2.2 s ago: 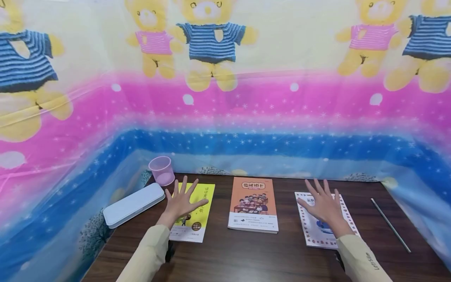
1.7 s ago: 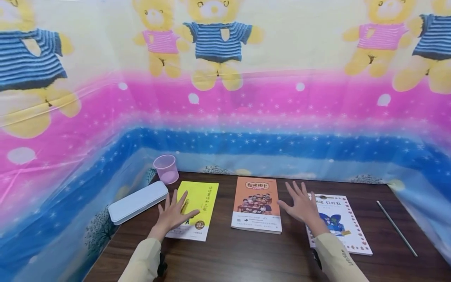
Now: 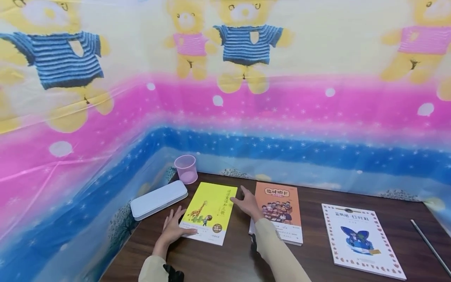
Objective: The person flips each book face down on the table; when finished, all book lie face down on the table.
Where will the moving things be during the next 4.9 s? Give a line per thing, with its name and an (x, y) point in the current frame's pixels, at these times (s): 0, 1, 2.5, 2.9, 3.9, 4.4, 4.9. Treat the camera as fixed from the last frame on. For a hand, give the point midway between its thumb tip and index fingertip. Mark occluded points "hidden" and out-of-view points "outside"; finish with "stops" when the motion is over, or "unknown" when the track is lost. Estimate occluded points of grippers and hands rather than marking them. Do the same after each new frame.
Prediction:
yellow book: (209, 211) (211, 211) (214, 210) (213, 208) (205, 186) (210, 183) (218, 203)
left hand: (189, 216) (188, 216) (188, 214) (187, 213) (178, 196) (182, 198) (188, 216)
right hand: (232, 189) (232, 190) (235, 187) (235, 188) (231, 166) (234, 159) (237, 173)

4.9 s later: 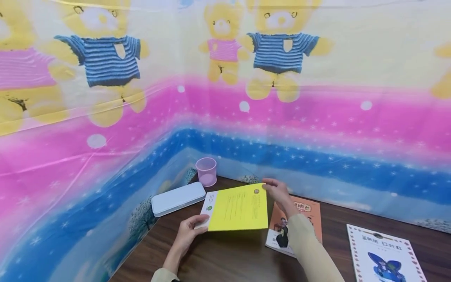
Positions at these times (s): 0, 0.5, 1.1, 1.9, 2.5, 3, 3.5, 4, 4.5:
yellow book: (236, 208) (232, 216) (229, 219) (228, 218) (227, 218) (229, 217) stops
left hand: (205, 218) (201, 223) (198, 223) (197, 213) (201, 201) (200, 205) (198, 208) (196, 216) (199, 221)
right hand: (257, 180) (255, 192) (253, 196) (254, 205) (248, 221) (252, 216) (254, 212) (254, 208) (247, 209)

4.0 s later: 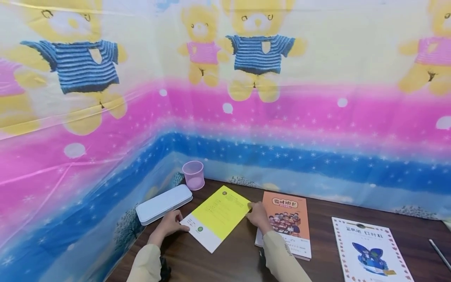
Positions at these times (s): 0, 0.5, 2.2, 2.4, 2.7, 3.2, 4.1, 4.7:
orange book: (284, 223) (284, 223) (284, 223) (284, 223) (284, 222) (288, 222) (284, 214) (283, 194)
left hand: (184, 220) (188, 224) (257, 221) (258, 224) (257, 226) (261, 223) (254, 208) (253, 193)
right hand: (243, 208) (236, 210) (300, 196) (298, 197) (295, 200) (298, 200) (302, 194) (308, 176)

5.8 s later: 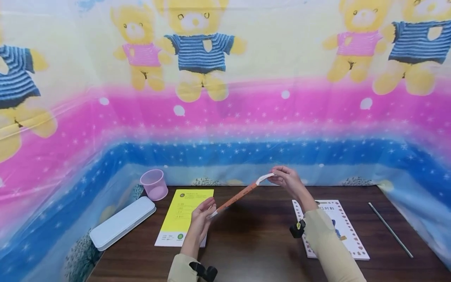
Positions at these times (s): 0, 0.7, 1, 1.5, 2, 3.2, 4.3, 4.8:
orange book: (241, 195) (248, 203) (250, 209) (249, 217) stops
left hand: (210, 198) (216, 207) (221, 216) (224, 225) (229, 228) (220, 218) (231, 230) (232, 229)
right hand: (265, 169) (268, 177) (266, 179) (259, 186) (259, 187) (276, 210) (259, 192) (267, 191)

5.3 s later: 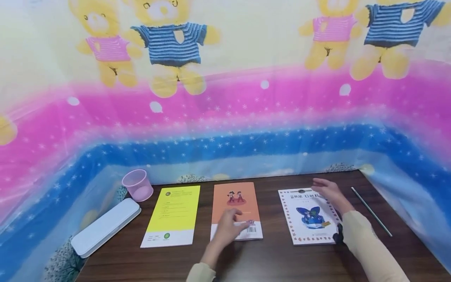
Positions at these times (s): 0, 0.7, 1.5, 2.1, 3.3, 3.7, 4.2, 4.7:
white book with blue butterfly: (311, 215) (311, 215) (310, 214) (299, 210) (295, 179) (292, 185) (299, 197) (304, 208)
left hand: (240, 216) (285, 230) (279, 218) (266, 198) (261, 190) (260, 193) (263, 201) (268, 214)
right hand: (303, 181) (312, 186) (317, 190) (317, 194) (313, 164) (314, 166) (319, 176) (319, 185)

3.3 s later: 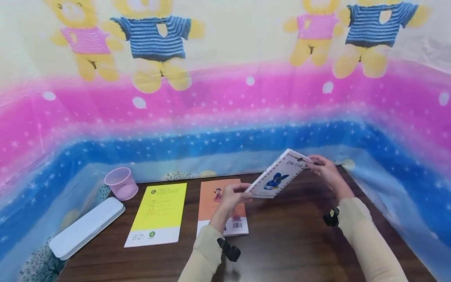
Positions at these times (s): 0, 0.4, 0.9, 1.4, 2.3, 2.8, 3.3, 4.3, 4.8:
white book with blue butterfly: (280, 175) (277, 181) (283, 192) (289, 203) (287, 207) (289, 209) (290, 210) stops
left hand: (247, 187) (247, 189) (249, 198) (254, 210) (266, 223) (261, 210) (258, 199) (256, 207) (259, 217)
right hand: (298, 160) (298, 162) (303, 172) (304, 181) (293, 178) (303, 176) (318, 204) (316, 203) (313, 195)

